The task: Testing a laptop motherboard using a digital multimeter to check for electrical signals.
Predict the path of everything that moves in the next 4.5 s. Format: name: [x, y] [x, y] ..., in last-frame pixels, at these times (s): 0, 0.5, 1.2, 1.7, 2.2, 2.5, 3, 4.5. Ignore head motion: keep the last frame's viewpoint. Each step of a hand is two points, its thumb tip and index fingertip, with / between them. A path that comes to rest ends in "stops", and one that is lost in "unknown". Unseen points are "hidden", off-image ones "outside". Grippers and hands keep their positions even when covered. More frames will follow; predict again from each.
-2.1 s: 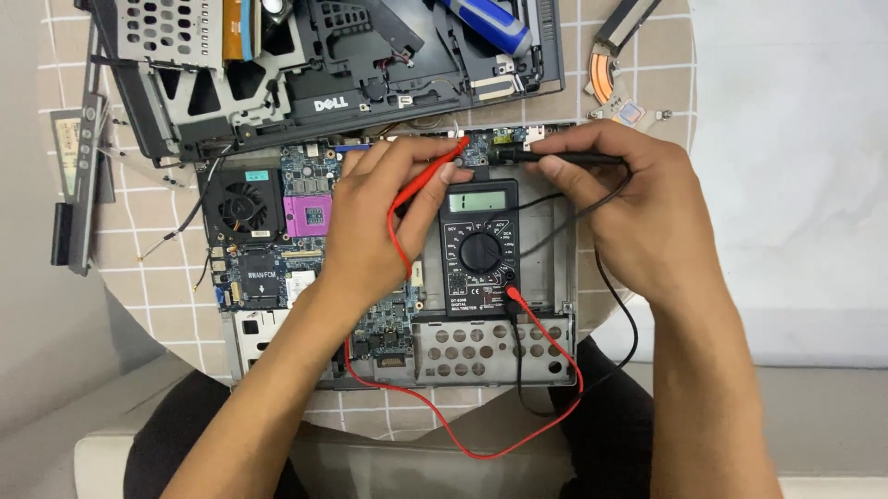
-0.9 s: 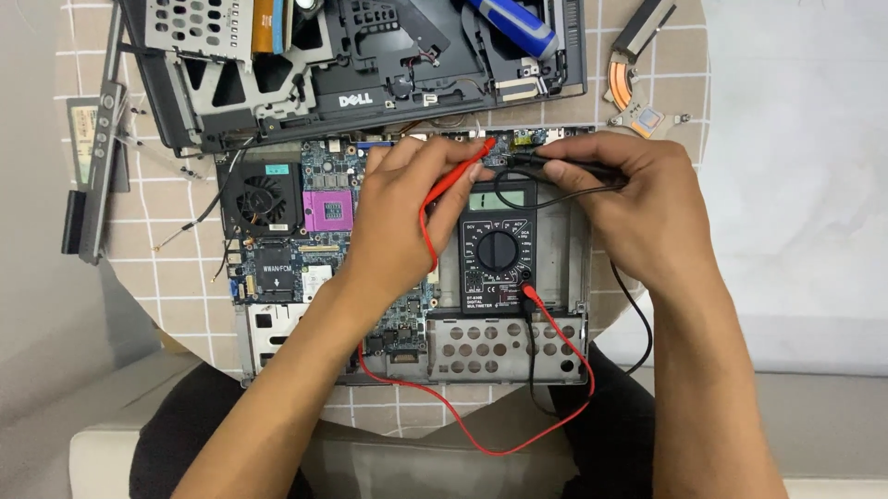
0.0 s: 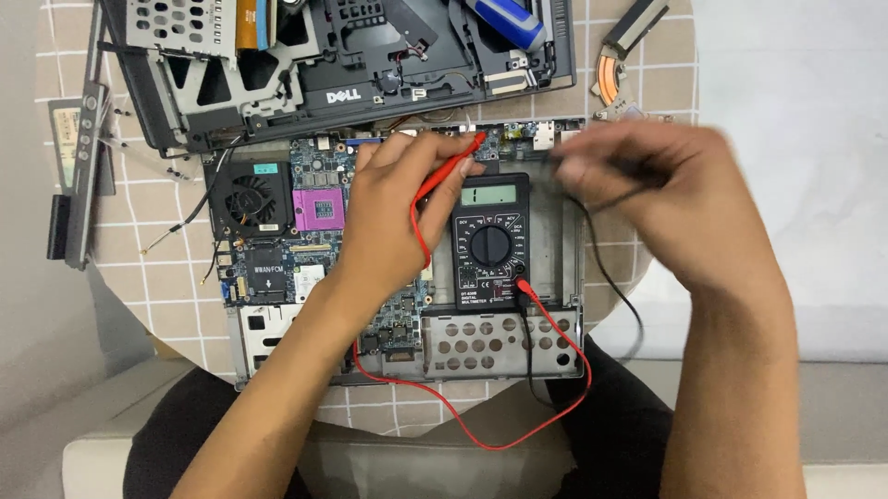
red multimeter probe: [448, 166] [453, 164] [452, 169] [452, 169] [454, 176] [379, 154] [409, 182] [411, 191]
black multimeter probe: [599, 166] [571, 104] [570, 98] [559, 99] [611, 127] [659, 42] [557, 150] [528, 164]
left hand: [466, 168]/[470, 152] [467, 168]/[471, 145] [471, 169]/[471, 145] [469, 168]/[470, 147] [471, 180]/[483, 150] [401, 151]/[412, 131] [432, 177]/[433, 163] [432, 182]/[431, 178]
right hand: [565, 176]/[559, 161] [522, 152]/[526, 143] [531, 149]/[531, 149] [522, 152]/[523, 151] [558, 119]/[560, 112] [690, 130]/[663, 17] [528, 144]/[507, 146] [507, 167]/[508, 155]

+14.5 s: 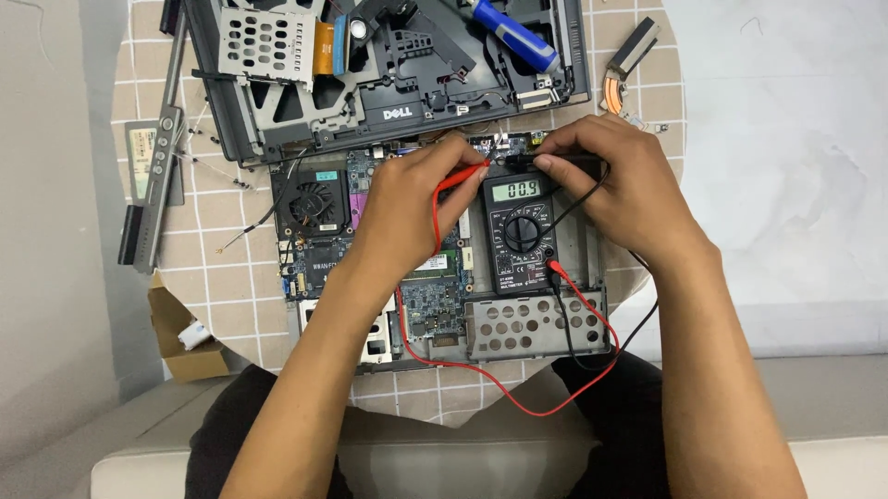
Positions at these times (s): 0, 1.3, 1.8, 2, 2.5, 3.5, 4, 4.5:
red multimeter probe: [461, 176] [462, 176] [462, 176] [461, 176] [461, 176] [486, 163] [495, 165] [499, 150]
black multimeter probe: [559, 159] [559, 161] [560, 160] [558, 160] [558, 160] [590, 148] stops
left hand: [480, 175]/[476, 169] [480, 174]/[476, 171] [482, 173]/[475, 171] [482, 173]/[478, 170] [483, 173]/[479, 170] [507, 155]/[504, 156] [513, 157]/[504, 159] [519, 149]/[517, 144]
right hand: [540, 161]/[542, 156] [540, 163]/[542, 157] [540, 161]/[542, 156] [540, 161]/[542, 156] [543, 161]/[545, 155] [568, 144]/[569, 148] stops

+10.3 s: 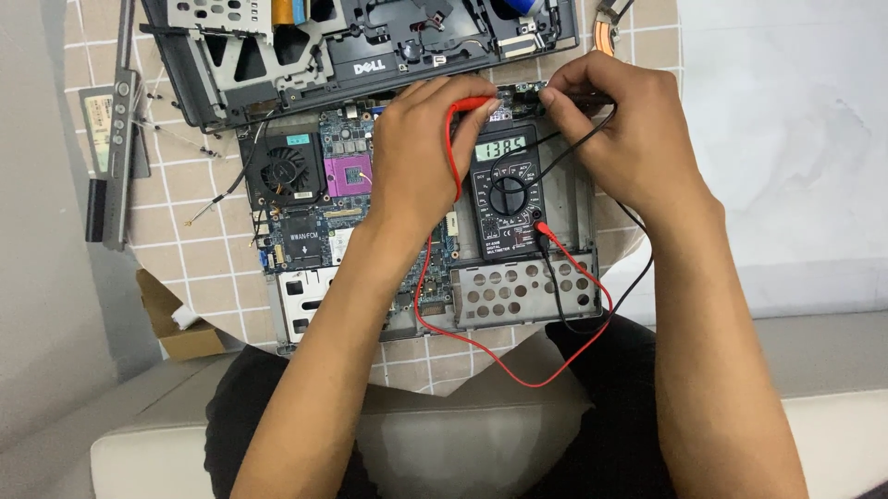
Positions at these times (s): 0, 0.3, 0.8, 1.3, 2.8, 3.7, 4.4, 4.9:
red multimeter probe: [470, 104] [469, 104] [470, 105] [469, 105] [470, 104] [432, 109] [313, 339] [340, 319]
black multimeter probe: [576, 97] [575, 97] [575, 98] [578, 98] [576, 99] [588, 106] [652, 266] [586, 324]
left hand: [493, 103]/[497, 97] [492, 103]/[496, 95] [493, 103]/[497, 97] [492, 106]/[496, 95] [491, 104]/[495, 97] [471, 108]/[475, 103] [293, 335]/[328, 322] [364, 313]/[363, 311]
right hand: [553, 94]/[551, 100] [552, 97]/[551, 102] [551, 95]/[550, 101] [554, 96]/[552, 102] [551, 98]/[550, 103] [577, 101]/[579, 101] [680, 271]/[666, 266] [563, 317]/[561, 312]

